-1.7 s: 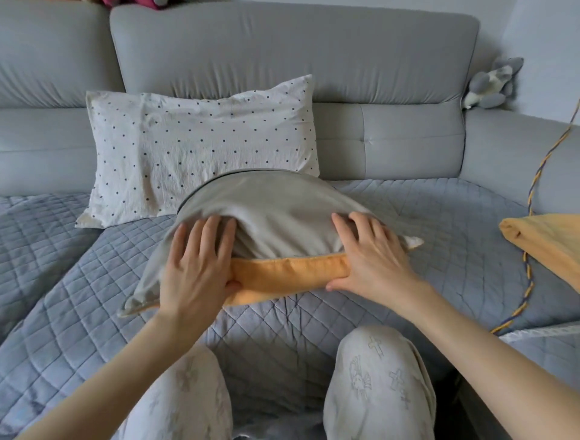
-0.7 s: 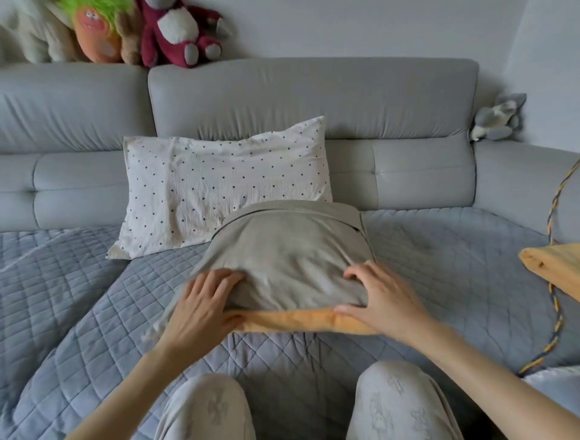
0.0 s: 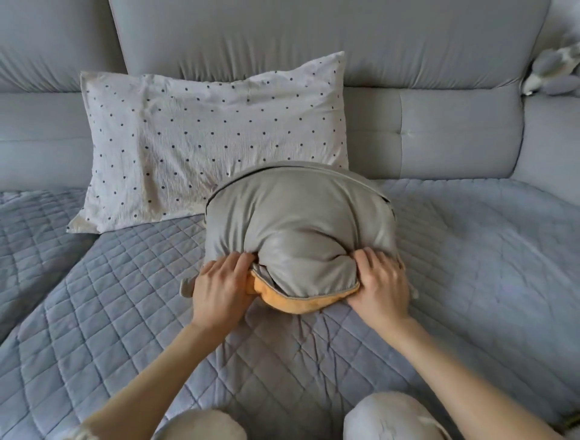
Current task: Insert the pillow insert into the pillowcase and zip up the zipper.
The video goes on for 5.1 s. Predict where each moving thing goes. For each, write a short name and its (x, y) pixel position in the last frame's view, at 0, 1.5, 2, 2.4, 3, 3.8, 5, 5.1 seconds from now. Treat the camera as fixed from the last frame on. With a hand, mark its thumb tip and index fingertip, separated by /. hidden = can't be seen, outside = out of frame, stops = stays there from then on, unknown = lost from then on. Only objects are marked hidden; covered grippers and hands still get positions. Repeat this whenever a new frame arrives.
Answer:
orange and gray square cushion: (299, 231) (299, 244) (337, 263) (368, 269) (358, 207) (313, 187) (326, 213) (327, 219)
left hand: (260, 282)/(253, 262) (307, 356)/(301, 292) (262, 352)/(296, 266) (330, 346)/(352, 266) (312, 221)/(298, 168) (289, 215)/(289, 202) (279, 266)/(266, 235) (266, 282)/(255, 238)
right hand: (349, 288)/(354, 261) (319, 329)/(333, 305) (453, 221)/(420, 199) (418, 299)/(426, 248) (411, 255)/(438, 185) (346, 222)/(345, 207) (369, 248)/(369, 231) (370, 276)/(375, 235)

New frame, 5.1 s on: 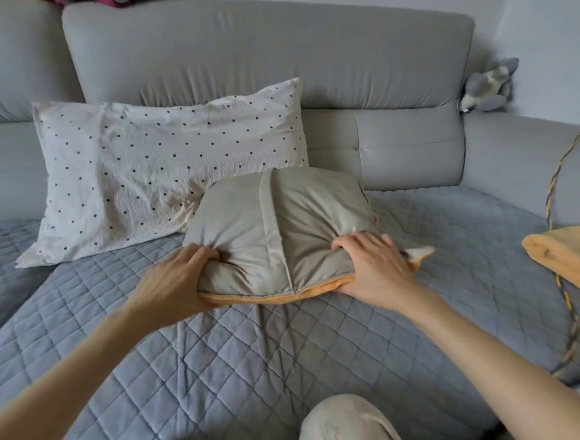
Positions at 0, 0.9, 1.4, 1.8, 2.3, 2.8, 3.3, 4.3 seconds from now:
orange and gray square cushion: (285, 234) (280, 228) (281, 246) (279, 239) (289, 242) (304, 248) (315, 243) (331, 254)
left hand: (227, 301)/(216, 258) (216, 299)/(217, 275) (178, 327)/(161, 296) (190, 309)/(192, 284) (182, 315)/(176, 320) (265, 362)/(261, 327) (217, 290)/(219, 226) (231, 219)/(244, 213)
right hand: (330, 285)/(332, 246) (339, 262)/(337, 254) (390, 308)/(392, 271) (372, 294)/(362, 269) (408, 312)/(400, 309) (321, 323)/(321, 277) (433, 228)/(421, 223) (316, 302)/(325, 249)

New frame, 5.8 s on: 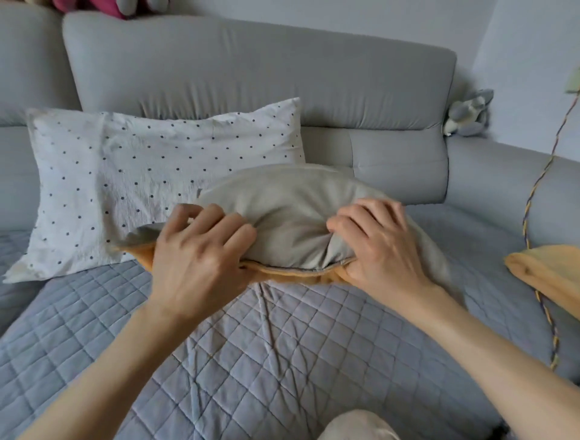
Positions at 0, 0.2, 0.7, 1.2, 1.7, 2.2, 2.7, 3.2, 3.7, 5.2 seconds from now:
orange and gray square cushion: (295, 227) (265, 251) (264, 235) (264, 262) (263, 254) (263, 250) (260, 249) (263, 238) (288, 213) (266, 282)
left hand: (272, 237)/(233, 242) (221, 287)/(220, 258) (236, 276)/(236, 266) (223, 345)/(225, 319) (222, 308)/(225, 280) (215, 335)/(230, 307) (251, 298)/(253, 269) (236, 285)/(242, 277) (286, 73)/(266, 58) (249, 208)/(243, 212)
right hand: (340, 240)/(333, 223) (309, 285)/(300, 251) (285, 281)/(284, 256) (273, 334)/(288, 312) (296, 307)/(298, 270) (298, 310)/(293, 294) (283, 300)/(282, 267) (288, 286)/(286, 275) (305, 73)/(314, 90) (274, 214)/(285, 213)

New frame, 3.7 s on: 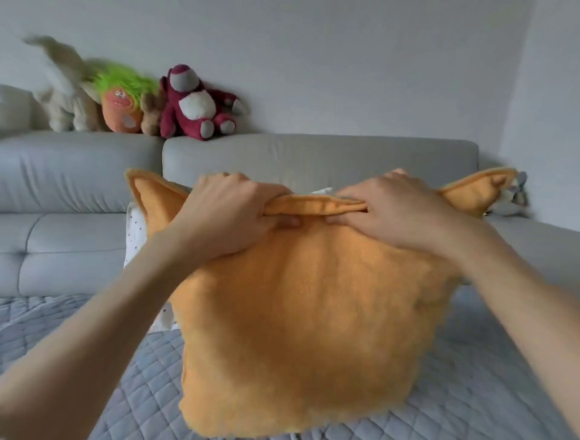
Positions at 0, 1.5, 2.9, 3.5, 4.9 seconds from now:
orange and gray square cushion: (308, 308) (293, 363) (293, 381) (287, 327) (287, 335)
left hand: (306, 215)/(295, 198) (281, 293)/(277, 295) (231, 438)/(215, 390) (272, 401)/(257, 371) (286, 255)/(281, 243)
right hand: (320, 211)/(329, 216) (302, 298)/(313, 296) (358, 431)/(358, 368) (328, 370)/(334, 353) (323, 242)/(329, 229)

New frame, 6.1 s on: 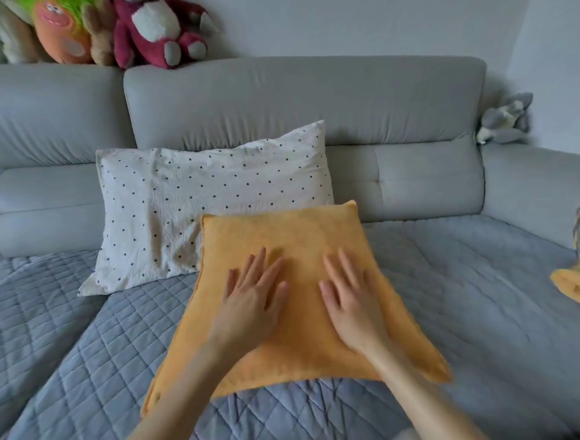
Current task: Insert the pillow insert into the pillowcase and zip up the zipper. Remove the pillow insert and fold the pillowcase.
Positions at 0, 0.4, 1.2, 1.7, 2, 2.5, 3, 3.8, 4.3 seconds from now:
orange and gray square cushion: (290, 295) (294, 299) (326, 272) (419, 202) (423, 169) (417, 176) (415, 174) (424, 165) (424, 165)
left hand: (283, 279)/(274, 243) (246, 294)/(242, 265) (288, 231)/(271, 238) (406, 217)/(392, 183) (409, 191)/(393, 164) (403, 211)/(388, 186) (400, 220)/(399, 192) (257, 278)/(258, 265) (252, 280)/(254, 264)
right hand: (330, 267)/(330, 238) (381, 204)/(392, 183) (405, 231)/(401, 233) (498, 178)/(492, 178) (487, 152)/(490, 148) (453, 185)/(471, 188) (442, 198)/(467, 190) (333, 255)/(344, 242) (305, 211)/(325, 212)

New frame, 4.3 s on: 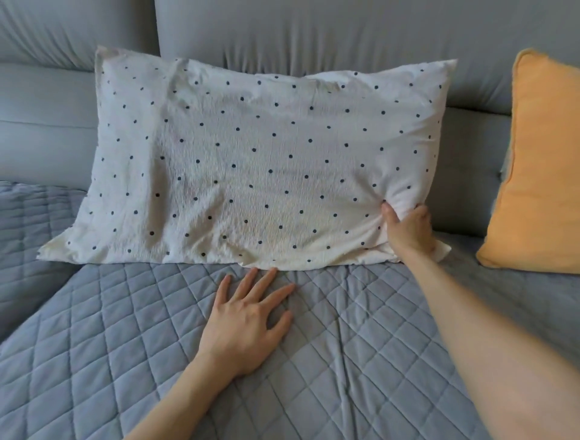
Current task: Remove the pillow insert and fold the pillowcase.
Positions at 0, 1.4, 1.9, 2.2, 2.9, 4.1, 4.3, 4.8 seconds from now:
pillow in polka-dot and pink pillowcase: (258, 165) (359, 253) (400, 160) (365, 240) outside (233, 321) (84, 127) (247, 318)
left hand: (289, 312)/(295, 275) (181, 259)/(194, 252) outside outside (73, 367)/(46, 297) unknown
right hand: (386, 203)/(415, 210) (372, 374)/(381, 297) outside (540, 22)/(530, 67) (316, 421)/(321, 341) unknown

